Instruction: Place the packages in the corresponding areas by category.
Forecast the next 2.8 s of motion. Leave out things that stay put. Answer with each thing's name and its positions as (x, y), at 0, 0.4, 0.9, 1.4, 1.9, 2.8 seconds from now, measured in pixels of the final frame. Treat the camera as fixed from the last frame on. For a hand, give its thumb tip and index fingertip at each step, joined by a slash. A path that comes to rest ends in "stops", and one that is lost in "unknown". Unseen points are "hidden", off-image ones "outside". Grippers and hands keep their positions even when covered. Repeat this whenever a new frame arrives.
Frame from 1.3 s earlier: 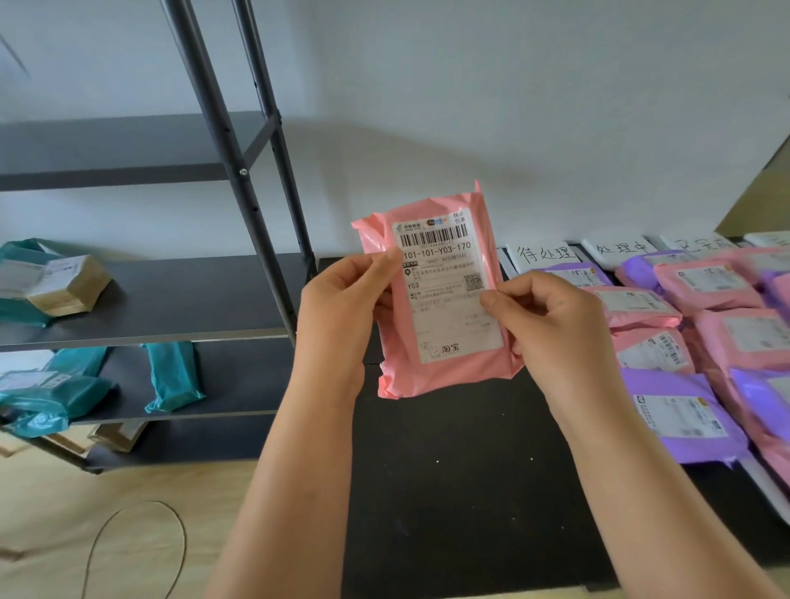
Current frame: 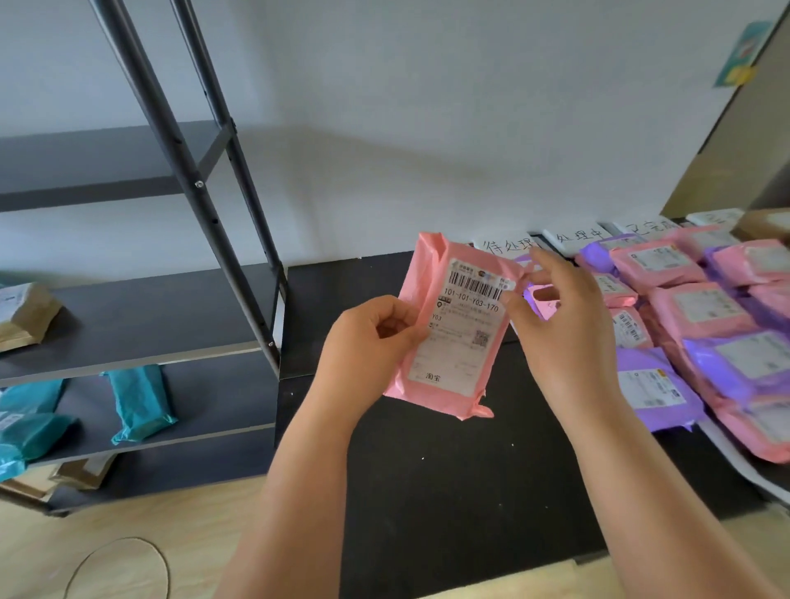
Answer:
pink mailer package with white shipping label: (454, 326) (484, 359) (555, 406) (735, 447) (726, 456) (648, 376)
left hand: (421, 330)/(421, 332) (446, 336)/(452, 342) (514, 350)/(519, 343) (642, 405)/(631, 401) (661, 432)/(654, 428) (621, 376)/(610, 364)
right hand: (507, 291)/(529, 251) (530, 331)/(542, 300) (626, 381)/(615, 388) outside (788, 448)/(773, 444) (693, 392)/(672, 366)

